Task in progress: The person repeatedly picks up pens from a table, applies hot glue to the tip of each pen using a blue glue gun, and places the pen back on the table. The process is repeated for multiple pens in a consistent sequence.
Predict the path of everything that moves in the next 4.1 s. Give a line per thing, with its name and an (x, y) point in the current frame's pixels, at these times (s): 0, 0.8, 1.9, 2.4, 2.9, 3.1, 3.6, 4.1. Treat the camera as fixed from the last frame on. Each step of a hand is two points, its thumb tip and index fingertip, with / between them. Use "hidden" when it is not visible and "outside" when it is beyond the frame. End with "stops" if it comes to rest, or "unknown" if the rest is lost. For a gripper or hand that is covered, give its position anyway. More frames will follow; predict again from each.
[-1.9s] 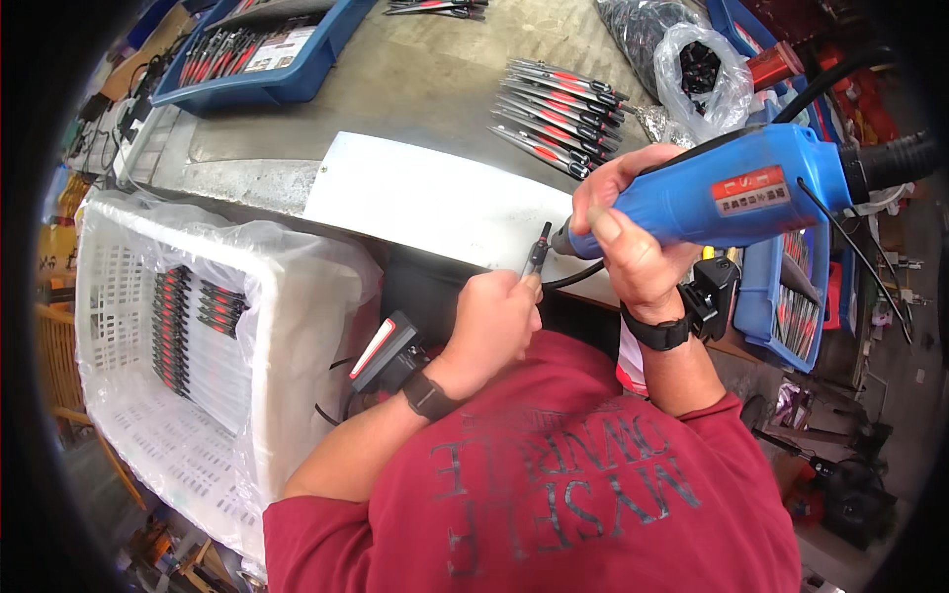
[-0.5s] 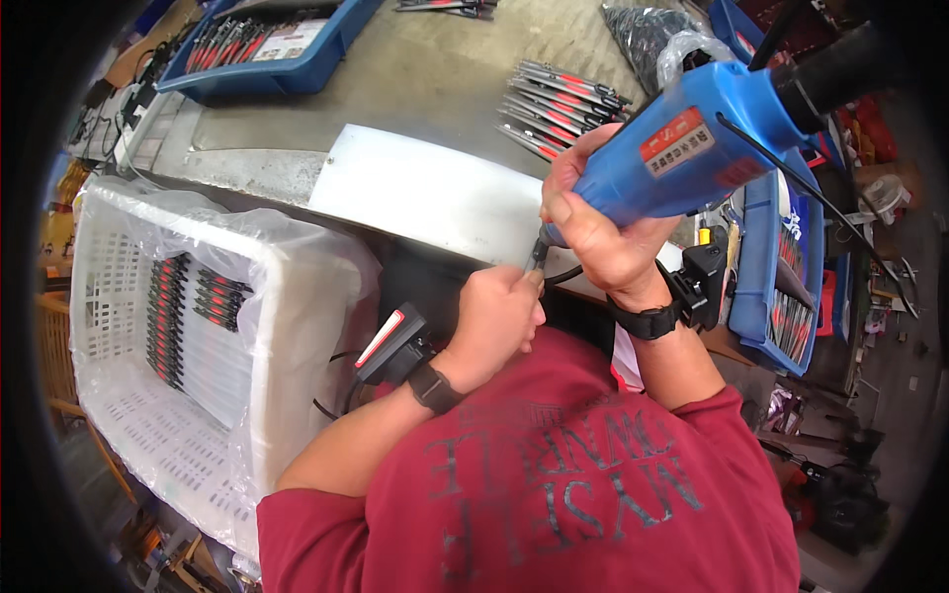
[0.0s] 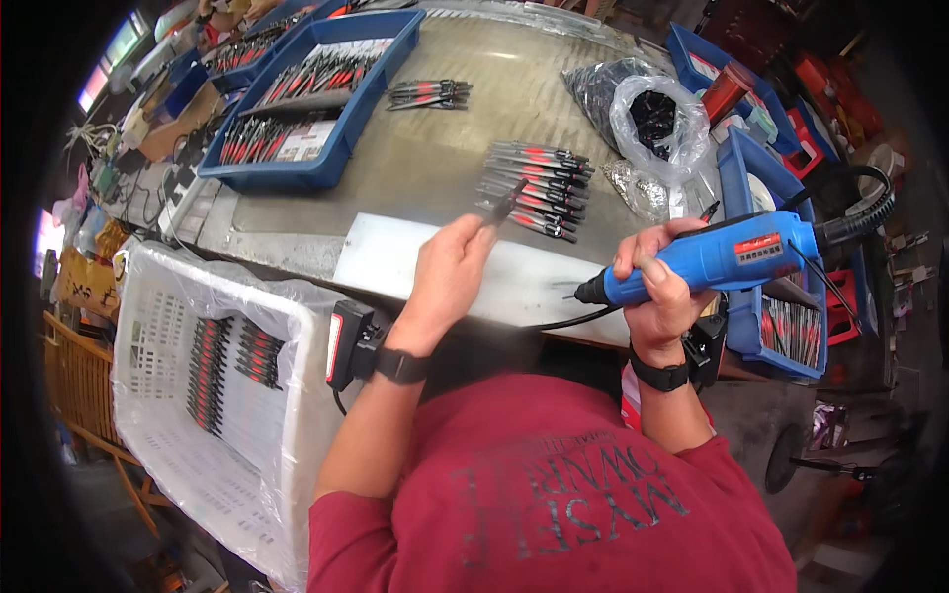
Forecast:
blue electric glue gun tool: (712, 258) (720, 263) (710, 252) (709, 246) (714, 254) (715, 258) (695, 254) (669, 245)
silver, red and black pen: (492, 216) (533, 154) stops
silver, red and black pen: hidden hidden (426, 110) (428, 110) (492, 192) (511, 288) (518, 314) (518, 313)
left hand: (494, 234)/(487, 244) (538, 186)/(546, 175) (428, 107)/(424, 95) (431, 113)/(426, 103) (507, 200)/(500, 196) (516, 300)/(516, 304) (519, 324)/(520, 341) (523, 324)/(525, 344)
right hand: (644, 261)/(679, 216) (667, 268)/(689, 226) (673, 264)/(688, 226) (670, 261)/(686, 221) (669, 265)/(694, 210) (672, 263)/(688, 212) (640, 262)/(667, 210) (596, 266)/(618, 204)

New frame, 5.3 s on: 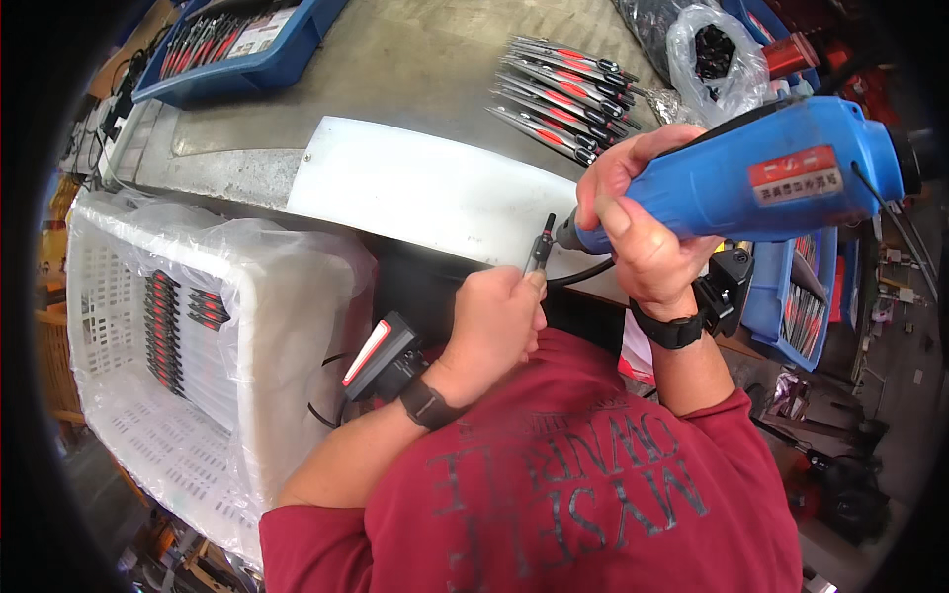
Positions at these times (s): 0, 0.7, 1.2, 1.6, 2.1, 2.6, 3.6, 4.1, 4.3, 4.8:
blue electric glue gun tool: (734, 178) (742, 200) (738, 192) (711, 180) (753, 185) (753, 202) (743, 202) (729, 183) (703, 131) (785, 250)
silver, red and black pen: (535, 262) (534, 256) (535, 255) (537, 262) (525, 45) stops
silver, red and black pen: hidden hidden hidden hidden (539, 261) (538, 261) (540, 260) (540, 262) (539, 264) (529, 236)
left hand: (538, 278)/(540, 305) (540, 269)/(540, 295) (540, 269)/(543, 295) (539, 273)/(542, 299) (541, 279)/(544, 302) (543, 273)/(545, 298) (543, 275)/(546, 301) (543, 276)/(544, 304) (541, 278)/(538, 313) (528, 256)/(529, 279)
right hand: (594, 205)/(644, 112) (610, 216)/(670, 126) (620, 204)/(644, 138) (570, 202)/(613, 127) (656, 190)/(676, 110) (654, 203)/(680, 121) (651, 211)/(692, 115) (586, 204)/(638, 121) (554, 191)/(585, 104) (712, 231)/(752, 182)

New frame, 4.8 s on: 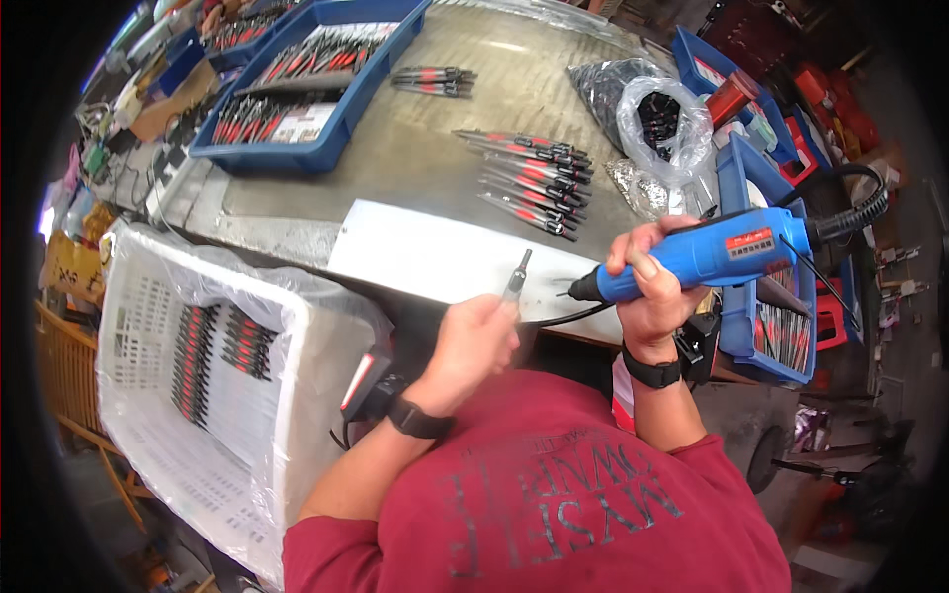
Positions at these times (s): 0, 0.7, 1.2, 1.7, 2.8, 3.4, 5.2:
blue electric glue gun tool: (704, 255) (733, 278) (729, 275) (725, 273) (722, 259) (720, 268) (656, 238)
silver, red and black pen: (513, 289) (539, 140) (547, 142) (545, 140) (545, 140) (545, 140) hidden
silver, red and black pen: (433, 90) (433, 90) (433, 90) hidden (420, 105) (504, 280) (522, 310)
left hand: (514, 305)/(516, 324) (518, 158)/(521, 146) (536, 171)/(544, 158) (469, 89)/(463, 86) (428, 112)/(424, 103) (502, 302)/(501, 300) (522, 325)/(525, 345)
right hand: (636, 254)/(669, 212) (688, 279)/(708, 239) (688, 279)/(701, 236) (680, 280)/(703, 235) (686, 270)/(703, 228) (672, 269)/(700, 225) (553, 262)/(586, 197)

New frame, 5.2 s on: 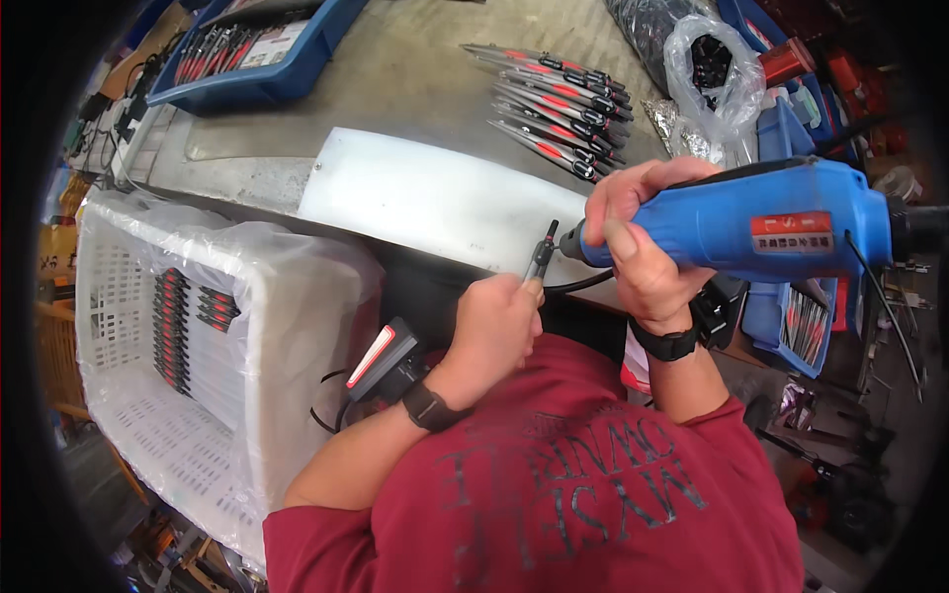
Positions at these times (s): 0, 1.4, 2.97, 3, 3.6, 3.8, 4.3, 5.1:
blue electric glue gun tool: (734, 221) (723, 191) (795, 260) (795, 259) (789, 248) (787, 242) (783, 237) (778, 232)
silver, red and black pen: (537, 267) (537, 267) (549, 164) (548, 164) (542, 168) stops
left hand: (535, 284)/(538, 309) (538, 279)/(541, 304) (527, 174)/(535, 157) (527, 173)/(537, 157) (534, 168)/(542, 154) (513, 109)/(509, 99) (434, 16)/(431, 8) (429, 7)/outside
right hand: (594, 226)/(648, 146) (588, 213)/(648, 126) (764, 248)/(788, 206) (764, 248)/(788, 206) (769, 243)/(782, 195) (770, 237)/(778, 193) (762, 239)/(769, 197) (758, 237)/(761, 197)

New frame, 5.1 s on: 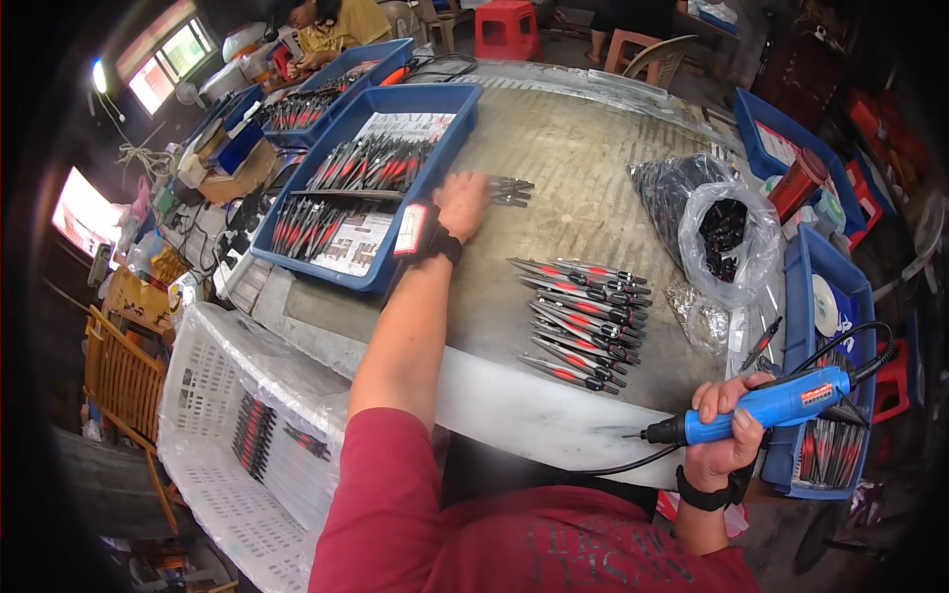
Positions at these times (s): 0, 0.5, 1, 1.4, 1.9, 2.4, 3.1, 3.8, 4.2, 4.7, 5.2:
blue electric glue gun tool: (767, 405) (767, 405) (764, 422) (741, 434) (701, 440) (687, 442) (668, 435) (671, 426) (663, 422) (654, 414) (638, 366)
silver, red and black pen: (489, 197) (489, 184) (547, 413) (552, 444) (557, 444) stops
left hand: (485, 199)/(480, 185) (491, 200)/(483, 185) (549, 434)/(552, 433) (550, 458)/(554, 473) (556, 457)/(559, 475) (558, 456)/(561, 476) (559, 460)/(563, 478) (560, 455)/(563, 473) (560, 455)/(563, 473) (561, 455)/(565, 474) (561, 459)/(563, 481)
right hand: (743, 417)/(756, 373) (740, 417)/(756, 369) (728, 428)/(756, 374) (688, 433)/(731, 381) (631, 454)/(672, 387) (615, 454)/(653, 383) (564, 444)/(597, 395) (581, 446)/(622, 381) (574, 441)/(611, 378) (564, 434)/(594, 377) (545, 415)/(559, 362)

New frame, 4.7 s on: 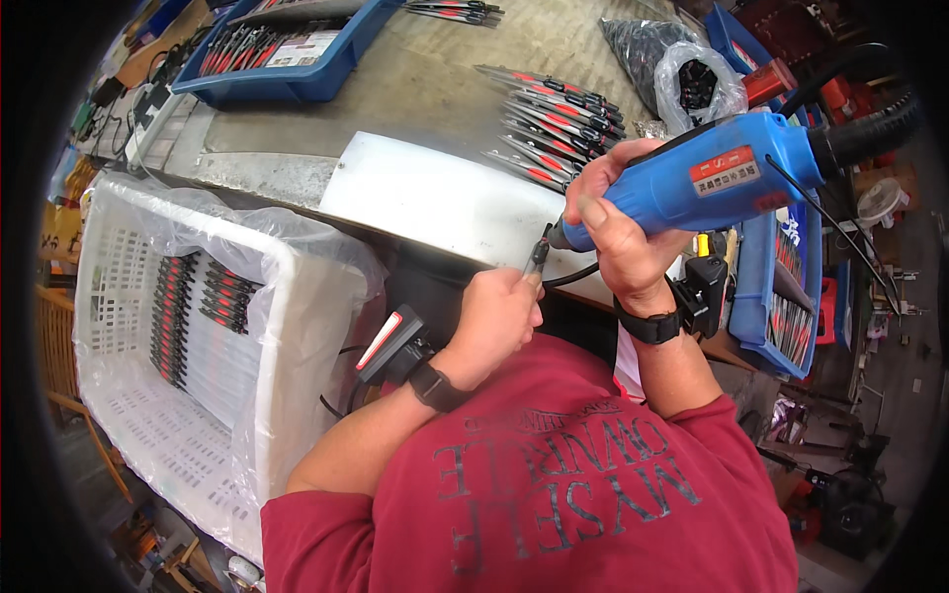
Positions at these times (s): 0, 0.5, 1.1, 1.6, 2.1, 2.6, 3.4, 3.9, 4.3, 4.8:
blue electric glue gun tool: (690, 176) (662, 132) (772, 255) (771, 263) (761, 252) (761, 249) (750, 233) (750, 233) (749, 233) (754, 245)
silver, red and black pen: (534, 265) (535, 266) (536, 162) (551, 182) stops
silver, red and black pen: hidden hidden hidden hidden hidden (463, 6) (463, 6) (463, 6) outside (584, 141)
left hand: (535, 277)/(540, 300) (536, 281)/(539, 309) (519, 185)/(510, 172) (538, 182)/(544, 165) (535, 183)/(550, 164) (457, 17)/(455, 12) (440, 17)/(446, 13) (440, 18)/(445, 13) (448, 2)/outside (553, 167)/(549, 161)
right hand: (578, 206)/(618, 132) (545, 192)/(566, 127) (715, 238)/(762, 195) (725, 251)/(760, 213) (717, 246)/(746, 206) (726, 251)/(744, 211) (721, 238)/(730, 206) (719, 237)/(729, 205) (718, 238)/(730, 203) (717, 244)/(735, 199)

